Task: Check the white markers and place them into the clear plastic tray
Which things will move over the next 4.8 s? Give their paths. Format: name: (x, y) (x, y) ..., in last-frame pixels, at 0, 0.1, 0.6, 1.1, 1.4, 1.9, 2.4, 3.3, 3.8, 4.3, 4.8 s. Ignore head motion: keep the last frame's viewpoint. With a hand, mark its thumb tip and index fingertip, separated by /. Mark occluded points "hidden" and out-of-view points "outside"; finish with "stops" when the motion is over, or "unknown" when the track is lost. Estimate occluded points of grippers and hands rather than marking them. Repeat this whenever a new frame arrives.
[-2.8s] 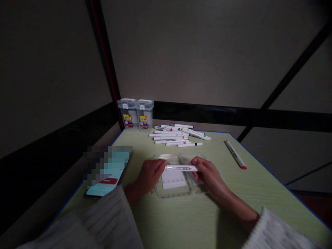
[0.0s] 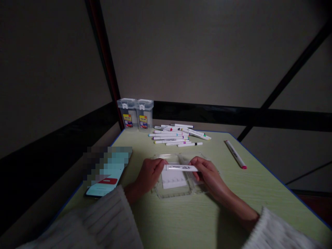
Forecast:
white marker with pink-red end: (182, 168) (181, 167) (180, 165) (178, 164) (179, 163) (179, 164) (181, 166) (181, 166) (181, 164) (179, 163) (179, 162)
left hand: (164, 160)/(167, 172) (164, 160)/(166, 172) (163, 155)/(165, 164) (161, 149)/(162, 161) (160, 148)/(162, 163) (162, 152)/(162, 165) (165, 157)/(164, 169) (164, 154)/(166, 157) (165, 156)/(165, 153) (165, 156)/(163, 151) (166, 159)/(163, 151)
right hand: (191, 159)/(192, 169) (191, 159)/(193, 170) (190, 159)/(194, 171) (188, 162)/(189, 168) (189, 164)/(190, 165) (191, 159)/(192, 169) (198, 155)/(192, 167) (197, 156)/(191, 168) (195, 156)/(191, 168) stops

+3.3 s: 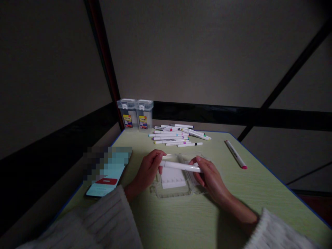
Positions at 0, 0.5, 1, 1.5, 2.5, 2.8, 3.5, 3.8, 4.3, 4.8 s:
left hand: (163, 154)/(166, 158) (164, 156)/(164, 154) (164, 157)/(162, 151) (165, 159)/(162, 152) (161, 152)/(162, 161) (160, 152)/(161, 161) stops
right hand: (196, 156)/(191, 169) (194, 157)/(191, 168) (194, 156)/(191, 170) (193, 158)/(193, 170) (189, 162)/(192, 169) (189, 163)/(190, 167) (186, 170)/(190, 167) (186, 172)/(190, 170) (184, 172)/(190, 170) (188, 162)/(191, 166)

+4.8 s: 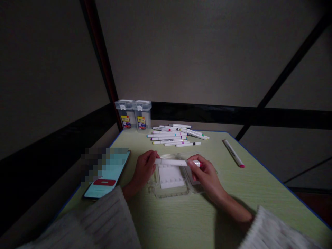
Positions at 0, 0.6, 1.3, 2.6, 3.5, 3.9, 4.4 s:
left hand: (158, 151)/(157, 160) (158, 155)/(159, 161) (157, 154)/(158, 160) (160, 154)/(158, 152) (163, 159)/(161, 155) (163, 157)/(161, 159) (161, 155)/(160, 159)
right hand: (185, 162)/(188, 166) (190, 158)/(190, 165) (187, 162)/(188, 164) (189, 158)/(189, 165) (192, 156)/(191, 168) (191, 157)/(192, 166) (189, 159)/(190, 165)

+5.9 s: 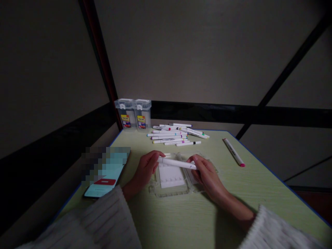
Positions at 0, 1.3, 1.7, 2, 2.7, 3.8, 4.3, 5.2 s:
white marker with pink-red end: (177, 163) (176, 160) (176, 163) (176, 163) (176, 162) (169, 169) (168, 168) (164, 174)
left hand: (160, 153)/(163, 159) (158, 151)/(161, 159) (158, 152)/(161, 160) (158, 152)/(160, 160) (157, 151)/(159, 159) (150, 146)/(148, 152) (159, 153)/(156, 144) (159, 161)/(160, 151)
right hand: (192, 155)/(190, 166) (188, 159)/(188, 162) (189, 158)/(192, 170) (188, 159)/(188, 166) (188, 162)/(187, 165) (177, 184)/(176, 180) (175, 195)/(171, 181) (166, 202)/(162, 188)

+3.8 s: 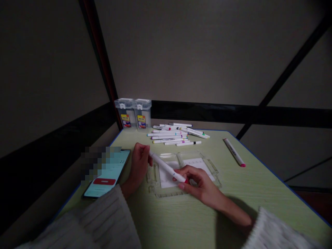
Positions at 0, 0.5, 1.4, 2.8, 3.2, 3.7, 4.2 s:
white marker with pink-red end: (169, 169) (168, 168) (163, 174) (160, 173) stops
left hand: (150, 146)/(148, 152) (159, 153)/(156, 144) (159, 161)/(160, 151) (160, 161)/(160, 149) stops
right hand: (176, 184)/(175, 180) (175, 195)/(171, 181) (166, 202)/(162, 188) (167, 198)/(157, 188) (167, 198)/(158, 188) (166, 199)/(157, 188) (169, 197)/(155, 192)

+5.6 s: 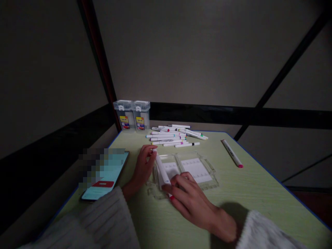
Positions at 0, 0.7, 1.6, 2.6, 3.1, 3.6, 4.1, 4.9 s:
white marker with pink-red end: (163, 173) (214, 149) (225, 154) (223, 156) (236, 156) stops
white marker with pink end: (232, 154) (232, 154) (232, 154) (232, 154) (241, 155) stops
left hand: (155, 152)/(157, 148) (157, 154)/(159, 153) (157, 156)/(159, 156) (157, 157)/(159, 157) (157, 157)/(159, 158) (157, 157)/(160, 158) stops
right hand: (170, 196)/(162, 191) (207, 152)/(202, 149) (221, 154)/(220, 151) (221, 153)/(222, 152) (234, 155)/(232, 150) (234, 154)/(232, 151) (230, 151)/(228, 146) (206, 147)/(204, 144)

